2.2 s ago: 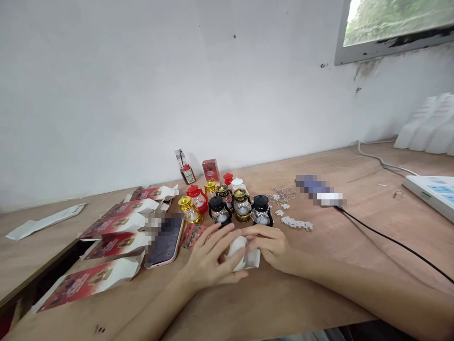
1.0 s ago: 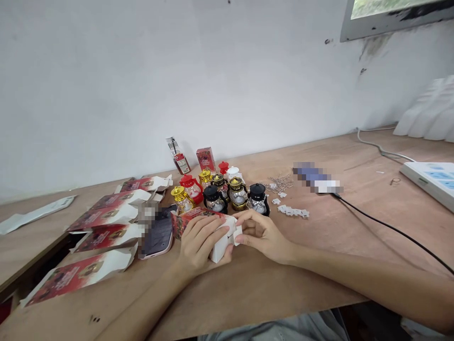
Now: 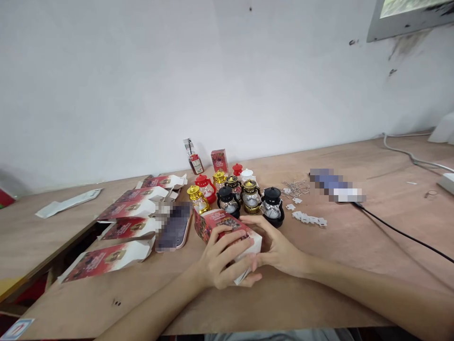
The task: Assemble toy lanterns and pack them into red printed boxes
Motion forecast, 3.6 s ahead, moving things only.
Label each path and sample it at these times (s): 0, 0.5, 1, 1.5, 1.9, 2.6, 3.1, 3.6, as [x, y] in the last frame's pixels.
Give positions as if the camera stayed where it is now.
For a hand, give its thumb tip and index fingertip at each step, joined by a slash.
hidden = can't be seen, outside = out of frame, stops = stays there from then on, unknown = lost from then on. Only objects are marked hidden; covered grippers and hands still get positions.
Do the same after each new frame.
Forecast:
red printed box: [227, 237] [237, 212] [237, 239] [241, 234] [243, 231] [247, 234] [248, 232] [247, 228]
black toy lantern: [272, 206] [272, 206] [272, 206] [275, 206] [284, 189] [236, 203] [241, 208] [244, 222]
left hand: [260, 274]/[254, 259] [230, 242]/[204, 194] [240, 239]/[219, 214] [239, 235]/[214, 211] [246, 241]/[217, 212] [251, 244]/[221, 210] [249, 243]/[226, 199] [247, 243]/[237, 206]
right hand: [247, 268]/[240, 222] [250, 244]/[242, 240] [252, 246]/[245, 222] [270, 207]/[271, 186] [272, 192]/[291, 161] [236, 216]/[230, 184] [240, 211]/[236, 201] [250, 193]/[235, 185]

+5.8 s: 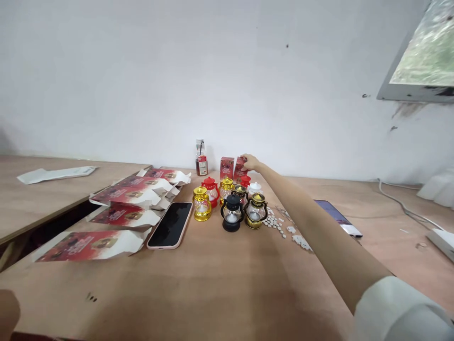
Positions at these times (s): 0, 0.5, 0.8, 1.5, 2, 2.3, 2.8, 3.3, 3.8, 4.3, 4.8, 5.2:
bronze toy lantern: [255, 210] [255, 210] [255, 210] [246, 235] [249, 238] [250, 239] [253, 241] [251, 237] [254, 245] [253, 245] [251, 238] [252, 240]
right hand: [236, 162]/[237, 155] [255, 160]/[252, 149] [259, 201]/[256, 187] [268, 286]/[264, 278] [279, 231]/[270, 229] [280, 231]/[270, 231] [277, 231]/[269, 229] [286, 238]/[289, 239] [275, 249]/[270, 251] [274, 247]/[269, 249] [280, 225]/[277, 225] [279, 229]/[278, 229]

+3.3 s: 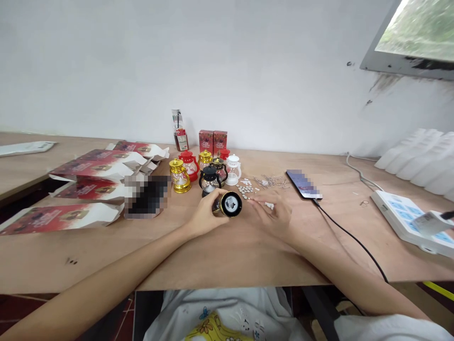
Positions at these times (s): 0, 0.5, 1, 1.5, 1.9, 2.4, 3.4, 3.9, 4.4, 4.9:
right hand: [252, 201]/[254, 201] [242, 210]/[237, 213] [242, 209]/[237, 211] [253, 193]/[251, 194] [253, 198]/[253, 198] [255, 198]/[251, 200] [257, 191]/[251, 192] [258, 200]/[255, 197] [264, 202]/[255, 200] [266, 205]/[252, 201]

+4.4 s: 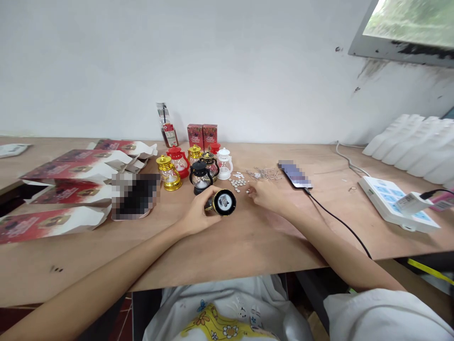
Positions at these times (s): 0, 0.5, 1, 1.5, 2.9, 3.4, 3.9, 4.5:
right hand: [256, 195]/[248, 193] [258, 197]/[245, 194] [241, 193]/[239, 194] [236, 201]/[231, 205] [262, 192]/[255, 187] [251, 179]/[249, 182] [251, 194]/[254, 195] [231, 208]/[229, 203]

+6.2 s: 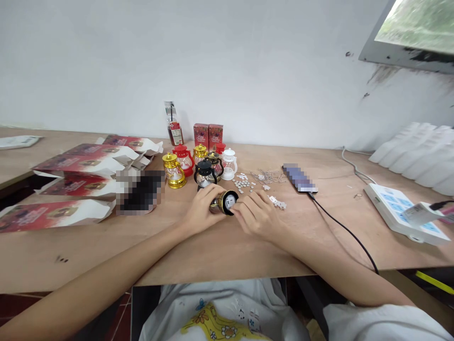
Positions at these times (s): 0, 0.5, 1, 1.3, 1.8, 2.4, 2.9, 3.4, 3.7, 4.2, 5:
bronze toy lantern: [225, 203] [224, 204] [225, 211] [224, 213] [224, 209] [225, 209] [225, 208] [226, 210] [227, 212] [228, 213] [224, 204]
small white battery cover: [231, 203] [230, 204] [230, 213] [229, 215] [230, 209] [229, 209] [229, 209] [231, 211] [232, 213] [233, 214] [228, 204]
right hand: [233, 208]/[237, 213] [237, 207]/[232, 208] [229, 216]/[233, 197] [230, 217]/[235, 209] [226, 229]/[228, 210] [226, 226]/[226, 210] [227, 225]/[227, 209] [267, 175]/[263, 175] [260, 185]/[251, 177] [259, 186]/[247, 180] [241, 202]/[240, 202]

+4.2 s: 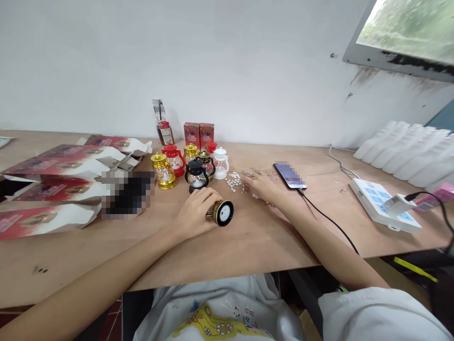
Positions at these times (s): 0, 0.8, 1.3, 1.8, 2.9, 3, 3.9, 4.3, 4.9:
bronze toy lantern: [220, 212] [216, 204] [216, 204] [215, 203] [212, 196] [213, 196] [214, 197] [203, 195] [208, 198]
small white battery cover: [225, 213] [220, 204] [221, 204] [219, 203] [216, 194] [217, 195] [217, 196] [203, 183] [201, 184]
thin metal wire handle: hidden hidden hidden hidden hidden hidden [270, 167] [270, 169] [255, 174]
left hand: [220, 214]/[221, 205] [221, 208]/[218, 199] [221, 210]/[219, 200] [220, 208]/[217, 199] [215, 205]/[212, 193] [216, 205]/[212, 194] [218, 205]/[214, 194] [216, 194]/[203, 175] [214, 192]/[205, 178]
right hand: [251, 185]/[239, 179] [233, 201]/[231, 201] [231, 204]/[229, 210] [228, 204]/[221, 205] [249, 179]/[245, 171] [260, 172]/[257, 170] [274, 169]/[271, 163] [274, 161]/[271, 163] [258, 172]/[258, 169]

